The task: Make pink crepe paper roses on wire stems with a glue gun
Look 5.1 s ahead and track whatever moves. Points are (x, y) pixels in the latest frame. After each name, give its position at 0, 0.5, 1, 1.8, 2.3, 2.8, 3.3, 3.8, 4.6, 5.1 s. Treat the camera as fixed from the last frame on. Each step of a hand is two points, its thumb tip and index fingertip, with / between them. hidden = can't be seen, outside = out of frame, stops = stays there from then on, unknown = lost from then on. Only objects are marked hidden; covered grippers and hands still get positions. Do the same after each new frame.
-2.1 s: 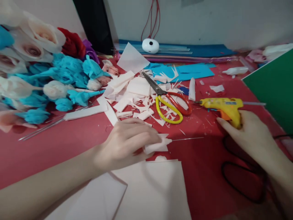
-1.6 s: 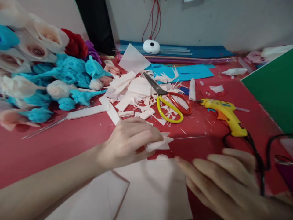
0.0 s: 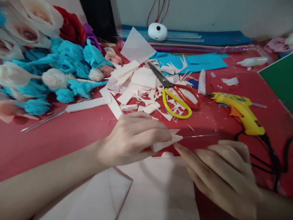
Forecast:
pink crepe paper rosebud on wire stem: (167, 141) (167, 140) (169, 146) (169, 148) (170, 148) (170, 147) (171, 149) (171, 148) (170, 146) (169, 144)
left hand: (170, 147)/(173, 139) (171, 146)/(170, 139) (170, 156)/(176, 147) (169, 156)/(178, 149) (172, 157)/(175, 151) (169, 156)/(176, 148) (178, 160)/(178, 152) (176, 157)/(181, 139) (182, 157)/(185, 146) (183, 154)/(184, 145)

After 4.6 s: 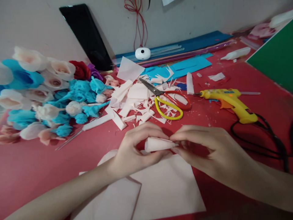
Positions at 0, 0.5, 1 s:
left hand: (171, 151)/(169, 141) (171, 149)/(170, 142) (167, 147)/(167, 140)
right hand: (175, 148)/(171, 148) (176, 146)/(172, 144) (183, 144)/(175, 143)

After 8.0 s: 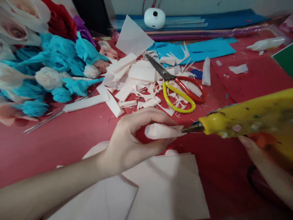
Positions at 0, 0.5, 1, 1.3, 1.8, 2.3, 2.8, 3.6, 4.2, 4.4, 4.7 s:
yellow hot glue gun: hidden hidden outside (249, 94) (253, 98) stops
left hand: (168, 137)/(178, 131) (166, 136)/(176, 129) (170, 135)/(178, 129) (173, 133)/(179, 129) (170, 134)/(186, 134) (167, 137)/(178, 131) (169, 136)/(178, 132) (169, 135)/(177, 131) (172, 136)/(174, 126) (174, 136)/(174, 126) (172, 134)/(173, 123)

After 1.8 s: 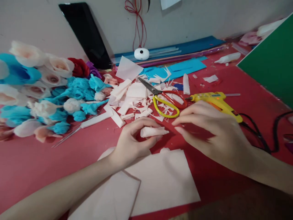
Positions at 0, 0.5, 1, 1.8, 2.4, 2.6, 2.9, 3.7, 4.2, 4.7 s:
left hand: (158, 134)/(166, 131) (157, 136)/(162, 130) (158, 135)/(162, 131) (158, 135)/(161, 130) (160, 135)/(159, 127) (161, 135)/(159, 127) (159, 133)/(158, 125) (160, 134)/(157, 124) (160, 133)/(157, 123) (160, 133)/(154, 117)
right hand: (181, 128)/(178, 128) (171, 129)/(169, 131) (169, 130)/(168, 132) (173, 127)/(166, 122) (175, 126)/(168, 125) (176, 131)/(169, 128) (174, 135)/(165, 133) (177, 126)/(171, 127) (167, 132)/(168, 131) (165, 135)/(167, 130)

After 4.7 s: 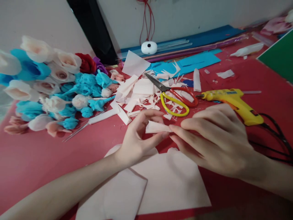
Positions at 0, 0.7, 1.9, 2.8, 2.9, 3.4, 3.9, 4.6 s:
pink crepe paper rosebud on wire stem: (158, 128) (158, 126) (159, 127) (153, 121) stops
left hand: (169, 132)/(164, 115) (168, 131)/(163, 115) (169, 132)/(164, 116) (159, 123)/(159, 114) stops
right hand: (175, 135)/(177, 130) (176, 130)/(178, 132) (184, 124)/(188, 130) (186, 113)/(188, 116) (189, 109)/(187, 112) (192, 115)/(195, 111) (192, 110)/(191, 103) (196, 102)/(187, 98)

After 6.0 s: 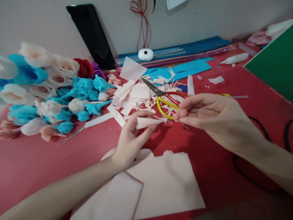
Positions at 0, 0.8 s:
right hand: (183, 118)/(180, 109) (184, 115)/(176, 114)

